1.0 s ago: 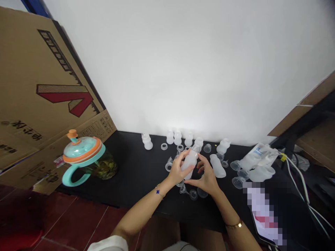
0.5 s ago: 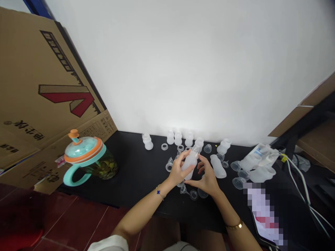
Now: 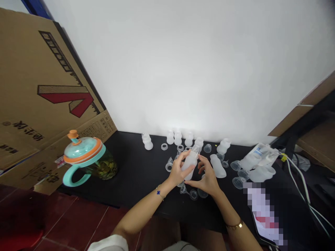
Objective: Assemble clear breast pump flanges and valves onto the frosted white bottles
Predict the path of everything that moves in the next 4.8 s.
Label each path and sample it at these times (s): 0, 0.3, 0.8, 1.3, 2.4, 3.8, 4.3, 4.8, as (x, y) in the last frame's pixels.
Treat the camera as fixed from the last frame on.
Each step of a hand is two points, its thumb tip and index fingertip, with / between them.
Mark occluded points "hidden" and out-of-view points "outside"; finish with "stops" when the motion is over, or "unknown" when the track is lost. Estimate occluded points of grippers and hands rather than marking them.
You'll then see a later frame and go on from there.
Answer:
frosted white bottle: (191, 164) (191, 164) (190, 164) (191, 164) (191, 164) (190, 161) (181, 150) (159, 143)
left hand: (194, 166)/(191, 152) (194, 165)/(191, 152) (193, 164)/(190, 151) (191, 163)/(190, 150) (189, 162)/(190, 149) (195, 167)/(190, 148) (186, 155)/(180, 141) (163, 145)/(156, 137)
right hand: (187, 180)/(198, 155) (187, 180)/(198, 156) (187, 180)/(198, 155) (188, 179)/(199, 154) (188, 179)/(198, 154) (188, 177)/(199, 153) (192, 169)/(196, 153) (194, 166)/(194, 154)

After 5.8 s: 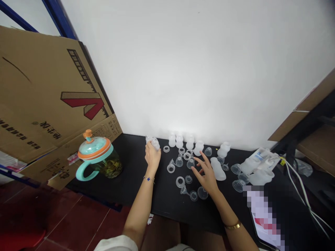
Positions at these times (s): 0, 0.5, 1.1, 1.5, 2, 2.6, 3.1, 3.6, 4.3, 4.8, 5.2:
clear silicone valve: (188, 179) (188, 179) (188, 179) (188, 179) (188, 179) (189, 178) (192, 172) (194, 167) (192, 165) (192, 164) (192, 162)
left hand: (159, 149)/(151, 141) (156, 149)/(147, 139) (162, 143)/(143, 138) (189, 161)/(190, 153) (190, 169)/(189, 169) (190, 172)/(189, 172) (190, 170)/(189, 170) (194, 168)/(192, 166) (190, 163)/(190, 165) (191, 163)/(191, 160) (189, 162)/(189, 159)
right hand: (195, 167)/(193, 158) (195, 166)/(193, 158) (195, 166)/(193, 158) (194, 166)/(193, 160) (193, 169)/(191, 169) (189, 177)/(188, 178) (192, 169)/(192, 171) (198, 163)/(197, 165) (194, 166)/(193, 166) (195, 166)/(194, 166) (196, 165)/(195, 166)

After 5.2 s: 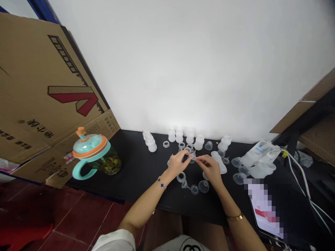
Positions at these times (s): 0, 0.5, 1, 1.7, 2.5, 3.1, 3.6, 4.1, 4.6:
translucent screw collar ring: (209, 165) (209, 165) (209, 165) (206, 162) (205, 155) (203, 155) stops
right hand: (197, 159)/(195, 160) (204, 156)/(203, 152) (209, 164)/(204, 160) (203, 162)/(199, 157) (210, 152)/(207, 150) (203, 160)/(204, 151) (201, 160)/(203, 151) stops

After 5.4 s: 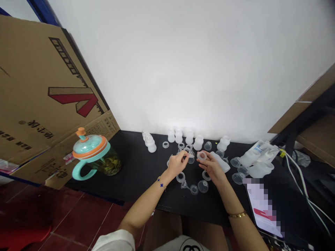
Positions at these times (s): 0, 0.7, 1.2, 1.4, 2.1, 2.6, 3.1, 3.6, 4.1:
translucent screw collar ring: (202, 155) (195, 160) (195, 161) (194, 160) (192, 159) (191, 158) stops
left hand: (188, 156)/(188, 156) (190, 158)/(191, 157) (194, 161)/(194, 155) (197, 165)/(195, 153) (195, 163)/(194, 152) (194, 161)/(192, 150) stops
right hand: (200, 160)/(202, 151) (199, 156)/(195, 154) (197, 158)/(195, 156) (198, 156)/(196, 156) (203, 154)/(199, 154) (202, 157)/(203, 152) (204, 158)/(205, 151) stops

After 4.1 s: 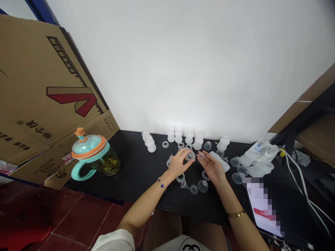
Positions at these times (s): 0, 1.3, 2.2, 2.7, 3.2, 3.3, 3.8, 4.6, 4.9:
left hand: (194, 160)/(192, 152) (193, 158)/(191, 150) (195, 161)/(195, 153) (196, 163)/(195, 154) (198, 165)/(197, 155) (198, 165)/(197, 154) (195, 161)/(197, 156) stops
right hand: (206, 156)/(205, 151) (206, 151)/(197, 149) (204, 152)/(194, 153) (199, 156)/(195, 155) (196, 158)/(193, 156) stops

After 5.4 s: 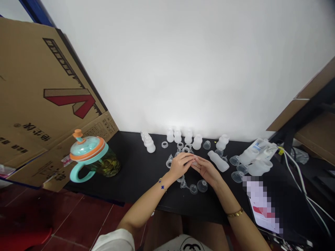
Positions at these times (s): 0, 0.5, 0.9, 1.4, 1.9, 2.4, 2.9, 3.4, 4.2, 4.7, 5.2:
clear silicone valve: hidden (194, 162) (193, 162) (192, 160) (190, 157) stops
translucent screw collar ring: (193, 162) (194, 163) (193, 163) (192, 161) (190, 158) stops
left hand: (193, 160)/(196, 158) (192, 160)/(196, 158) (192, 160)/(196, 158) (191, 156)/(193, 155) (189, 153)/(189, 153) (189, 152)/(188, 149) (194, 158)/(191, 151) (193, 158)/(188, 155) stops

